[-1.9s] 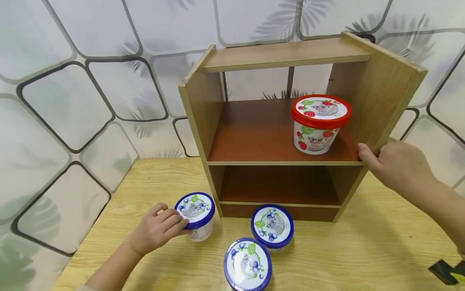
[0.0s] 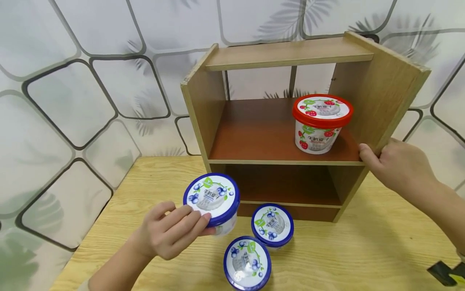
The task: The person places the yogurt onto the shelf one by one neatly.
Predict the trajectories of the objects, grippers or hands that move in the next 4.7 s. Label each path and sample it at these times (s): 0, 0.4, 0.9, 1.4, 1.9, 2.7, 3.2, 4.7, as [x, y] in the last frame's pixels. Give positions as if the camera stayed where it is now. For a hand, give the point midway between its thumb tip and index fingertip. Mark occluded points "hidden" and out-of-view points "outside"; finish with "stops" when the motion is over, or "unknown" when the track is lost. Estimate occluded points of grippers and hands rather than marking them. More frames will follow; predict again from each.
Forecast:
blue-lidded blueberry yogurt tub: [213, 205] [221, 196] [238, 182] [243, 171] [239, 151] [240, 138] [240, 133] [241, 127]
left hand: [212, 222] [219, 216] [236, 203] [242, 191] [239, 165] [243, 142] [244, 135] [253, 139]

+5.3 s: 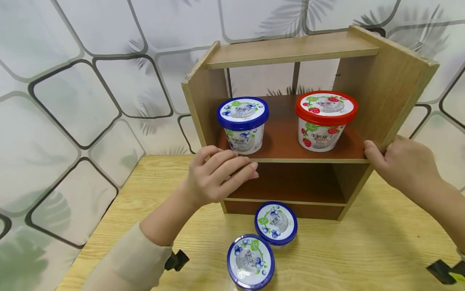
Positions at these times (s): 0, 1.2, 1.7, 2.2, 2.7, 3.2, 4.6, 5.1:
blue-lidded blueberry yogurt tub: [251, 264] [251, 264] [251, 264] [251, 264] [251, 264] [251, 263] [247, 265] [241, 256]
left hand: [257, 166] [238, 211] [233, 235] [232, 261] [233, 278] [235, 280] [230, 277] [225, 270]

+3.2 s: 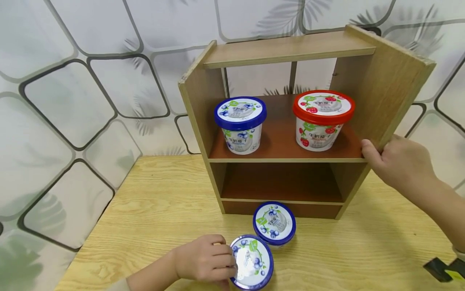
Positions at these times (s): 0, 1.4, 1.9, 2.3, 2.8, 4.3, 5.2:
blue-lidded blueberry yogurt tub: [250, 264] [246, 266] [239, 257] [236, 247] [235, 233] [260, 213] [286, 205]
left hand: [233, 281] [229, 278] [224, 271] [224, 266] [227, 254] [259, 232] [281, 222]

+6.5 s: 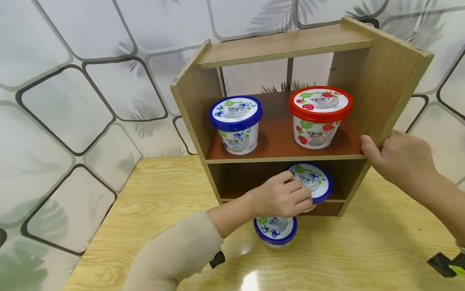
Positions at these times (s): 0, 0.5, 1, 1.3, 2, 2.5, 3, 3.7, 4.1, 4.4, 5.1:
blue-lidded blueberry yogurt tub: [307, 187] [308, 181] [308, 179] stops
left hand: [312, 199] [315, 193] [315, 195] [315, 192] [316, 184] [319, 187] [313, 194] [298, 199] [299, 206] [294, 217] [271, 228]

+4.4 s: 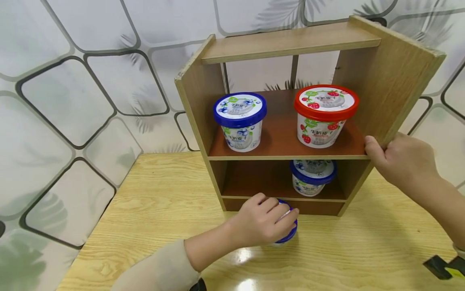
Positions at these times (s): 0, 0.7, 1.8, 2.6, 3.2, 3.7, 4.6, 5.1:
blue-lidded blueberry yogurt tub: [282, 226] [282, 226] [282, 226] [282, 226] [277, 222] [276, 222] [276, 227] [274, 218]
left hand: [295, 216] [273, 227] [272, 241] [284, 238] [281, 234] [277, 237] [273, 236] [271, 229]

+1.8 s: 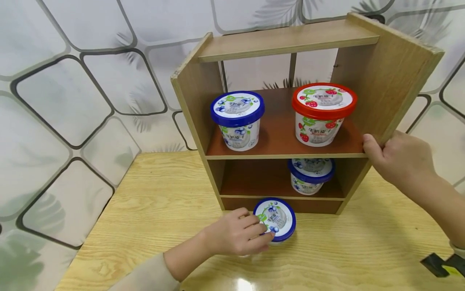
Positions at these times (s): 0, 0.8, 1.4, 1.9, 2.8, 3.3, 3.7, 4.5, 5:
blue-lidded blueberry yogurt tub: [275, 221] [275, 221] [274, 222] [273, 222] [272, 227] [270, 218] [264, 211] [249, 196] [249, 188]
left hand: [271, 240] [282, 237] [280, 233] [275, 236] [271, 235] [269, 228] [264, 224] [252, 208] [248, 197]

